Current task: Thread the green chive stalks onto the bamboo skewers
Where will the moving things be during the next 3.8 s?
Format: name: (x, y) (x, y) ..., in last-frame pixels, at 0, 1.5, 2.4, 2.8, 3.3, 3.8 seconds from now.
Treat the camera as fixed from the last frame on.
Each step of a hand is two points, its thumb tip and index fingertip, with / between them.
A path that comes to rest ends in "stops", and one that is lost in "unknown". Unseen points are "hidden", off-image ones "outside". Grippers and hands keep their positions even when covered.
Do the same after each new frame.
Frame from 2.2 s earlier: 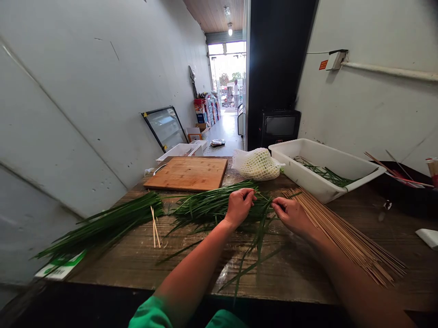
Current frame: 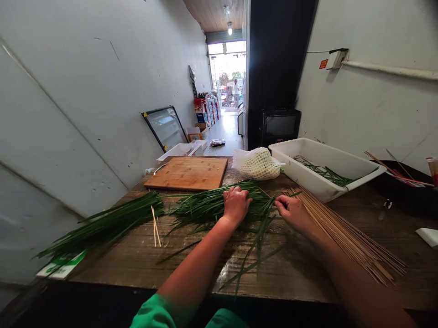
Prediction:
left hand: (250, 200)/(249, 196) (253, 194)/(256, 191) (257, 198)/(260, 196) (257, 201)/(257, 201) (256, 199)/(257, 200) (254, 194)/(256, 192)

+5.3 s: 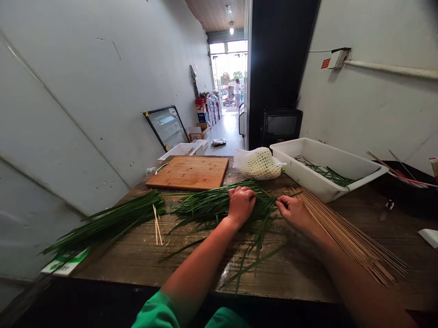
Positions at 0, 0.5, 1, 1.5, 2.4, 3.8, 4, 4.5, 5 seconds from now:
left hand: (256, 198)/(257, 197) (255, 193)/(256, 193) (254, 189)/(259, 190) (256, 191)/(256, 193) (256, 192)/(258, 191) stops

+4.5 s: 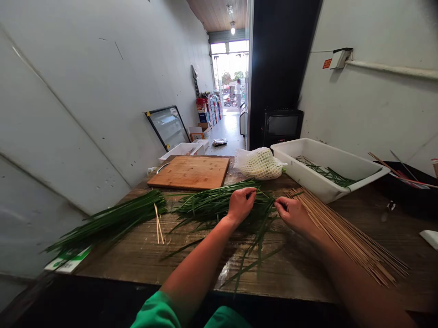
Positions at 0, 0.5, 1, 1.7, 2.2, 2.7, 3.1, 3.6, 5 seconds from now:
single green chive stalk: hidden hidden hidden (248, 193) (252, 191) (254, 190) (255, 190) (255, 190) (258, 190)
left hand: (255, 193)/(258, 190) (256, 195)/(261, 193) (249, 195)/(248, 194) (248, 195)/(249, 196) (251, 192)/(254, 192) (253, 192)/(256, 191) (253, 192)/(257, 191) (253, 192)/(257, 191) (258, 197)/(263, 192)

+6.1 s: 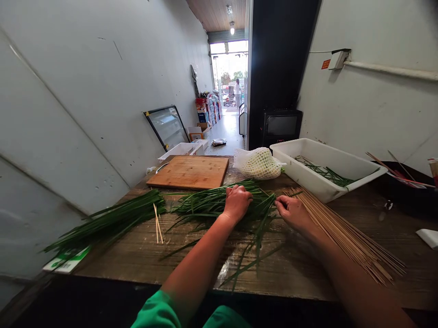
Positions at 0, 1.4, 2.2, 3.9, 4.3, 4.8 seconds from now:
bamboo skewer with threaded chives: (272, 200) (271, 199) (270, 199) (295, 184) (278, 192) (325, 193)
left hand: (253, 201)/(253, 200) (253, 191)/(257, 190) (255, 192)/(259, 191) (258, 196)/(262, 194) (270, 196)/(277, 199) (284, 219)/(281, 219)
right hand: (275, 202)/(275, 209) (274, 202)/(273, 208) (274, 203)/(273, 208) (295, 185)/(300, 195) (287, 190)/(284, 199) (325, 188)/(319, 205)

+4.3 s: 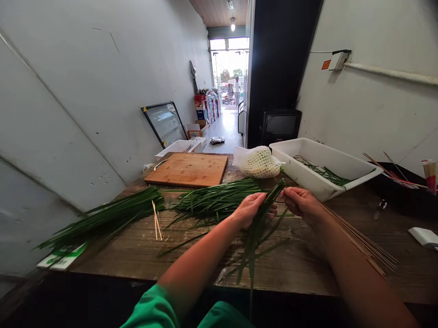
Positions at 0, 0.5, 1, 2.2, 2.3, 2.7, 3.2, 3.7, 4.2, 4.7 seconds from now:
bamboo skewer with threaded chives: (277, 190) (324, 192) (283, 188) (269, 195) stops
left hand: (269, 194)/(276, 198) (283, 217)/(279, 218) (262, 195)/(262, 193) (256, 189)/(257, 185) (255, 189)/(257, 185) (255, 188)/(257, 185) (255, 189)/(257, 185) (262, 196)/(268, 192) (255, 200)/(257, 199) (250, 198)/(250, 197)
right hand: (286, 189)/(283, 197) (323, 187)/(317, 204) (288, 191)/(279, 191) (275, 198)/(269, 198) stops

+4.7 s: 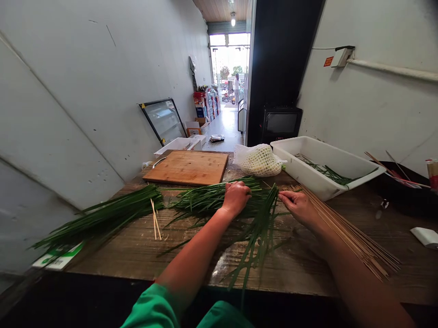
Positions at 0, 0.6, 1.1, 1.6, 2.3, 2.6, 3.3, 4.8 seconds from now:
left hand: (251, 197)/(251, 195) (252, 193)/(256, 192) (253, 188)/(257, 186) (255, 187)/(259, 188) (260, 192)/(264, 189) (250, 192)/(250, 192) (252, 189)/(253, 190) (254, 186)/(258, 182)

